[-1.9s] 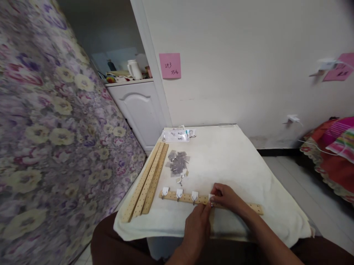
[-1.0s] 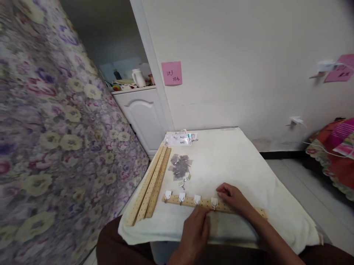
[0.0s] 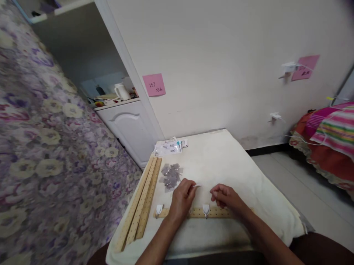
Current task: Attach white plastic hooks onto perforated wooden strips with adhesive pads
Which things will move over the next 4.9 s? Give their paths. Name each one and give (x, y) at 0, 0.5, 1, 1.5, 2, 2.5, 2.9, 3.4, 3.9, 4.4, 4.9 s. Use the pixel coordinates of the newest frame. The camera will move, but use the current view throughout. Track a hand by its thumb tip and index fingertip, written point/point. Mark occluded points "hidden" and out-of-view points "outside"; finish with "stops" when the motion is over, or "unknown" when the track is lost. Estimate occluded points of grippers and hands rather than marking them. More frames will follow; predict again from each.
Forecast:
white plastic hook: (196, 186) (211, 204) (213, 208) (211, 204) (222, 208) stops
left hand: (194, 188)/(196, 189) (207, 209)/(211, 207) (208, 208)/(211, 202) (208, 207)/(207, 206) (219, 234)/(219, 235) (222, 239)/(226, 223) (222, 237)/(226, 215) stops
right hand: (213, 193)/(212, 194) (214, 205)/(212, 199) (214, 206)/(213, 204) (214, 203)/(213, 202) (222, 203)/(218, 205) (225, 202)/(219, 205) (226, 204)/(220, 206) (226, 204)/(219, 206) (226, 204)/(220, 206) (227, 204)/(220, 206) (228, 210)/(222, 207)

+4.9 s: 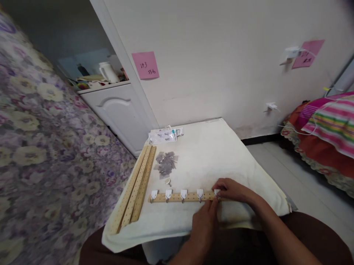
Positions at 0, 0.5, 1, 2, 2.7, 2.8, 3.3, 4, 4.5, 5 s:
white plastic hook: (169, 182) (169, 182) (169, 182) (170, 179) (220, 181) (220, 182) (217, 185) (239, 188) stops
left hand: (213, 217)/(218, 198) (213, 217)/(218, 199) (213, 217)/(217, 199) (165, 181)/(166, 182) (213, 186)/(220, 188) (214, 187)/(221, 186) (215, 186)/(213, 179) (227, 197)/(230, 191) (236, 220)/(242, 217) (236, 219)/(241, 203)
right hand: (220, 195)/(214, 192) (220, 195)/(214, 193) (220, 188)/(214, 185) (237, 164)/(234, 161) (223, 177)/(221, 178) (225, 178)/(223, 180) (223, 189)/(222, 185) (237, 186)/(238, 186) stops

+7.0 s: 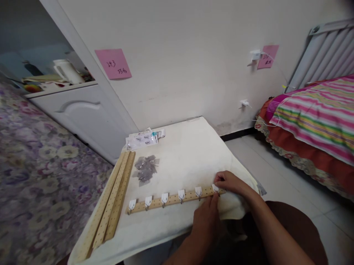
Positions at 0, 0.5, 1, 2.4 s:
perforated wooden strip: (174, 198) (174, 198) (174, 198) (154, 215)
left hand: (214, 212)/(216, 194) (214, 212)/(217, 193) (214, 212)/(217, 194) (168, 252)/(175, 244)
right hand: (219, 185)/(217, 186) (218, 189)/(217, 187) (218, 190)/(216, 187) (204, 193)/(201, 190)

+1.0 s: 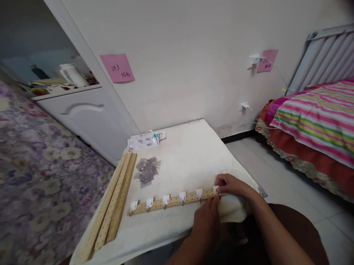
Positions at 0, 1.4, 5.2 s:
perforated wooden strip: (175, 200) (175, 203) (214, 147)
left hand: (216, 215)/(218, 196) (170, 253)/(177, 246) unknown
right hand: (219, 192)/(218, 189) (205, 195)/(203, 192) (207, 139)/(212, 138)

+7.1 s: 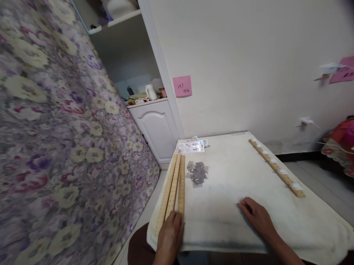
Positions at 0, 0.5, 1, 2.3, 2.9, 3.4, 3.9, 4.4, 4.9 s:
perforated wooden strip: (181, 188) (183, 187) (187, 187) (228, 199) (228, 200) (228, 201) (230, 202) stops
left hand: (182, 222)/(183, 218) (183, 218)/(179, 204) (194, 218)/(184, 206) (190, 200)/(183, 188) (190, 206)/(184, 194) (192, 207)/(185, 195) (190, 208)/(184, 196) (189, 208)/(186, 197) (187, 209)/(186, 198)
right hand: (239, 204)/(244, 211) (238, 204)/(242, 210) (187, 210)/(187, 205) (275, 209)/(269, 199) (278, 204)/(272, 196) (277, 205)/(274, 195) (278, 206)/(274, 197) (283, 210)/(274, 198) unknown

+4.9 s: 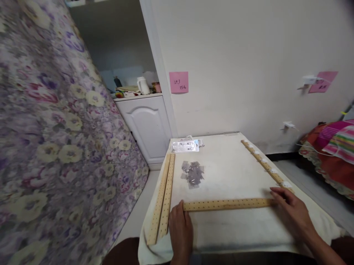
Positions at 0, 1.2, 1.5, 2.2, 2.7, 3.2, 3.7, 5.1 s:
clear adhesive pad: hidden (199, 178) (204, 179) (192, 210) (193, 218) (193, 217) (188, 206) (187, 205)
left hand: (185, 212)/(183, 201) (184, 214)/(182, 203) (185, 215)/(183, 203) (185, 215)/(189, 212) (190, 219)/(188, 222) (192, 221)/(190, 224) (183, 222)/(185, 215) (186, 212)/(189, 210)

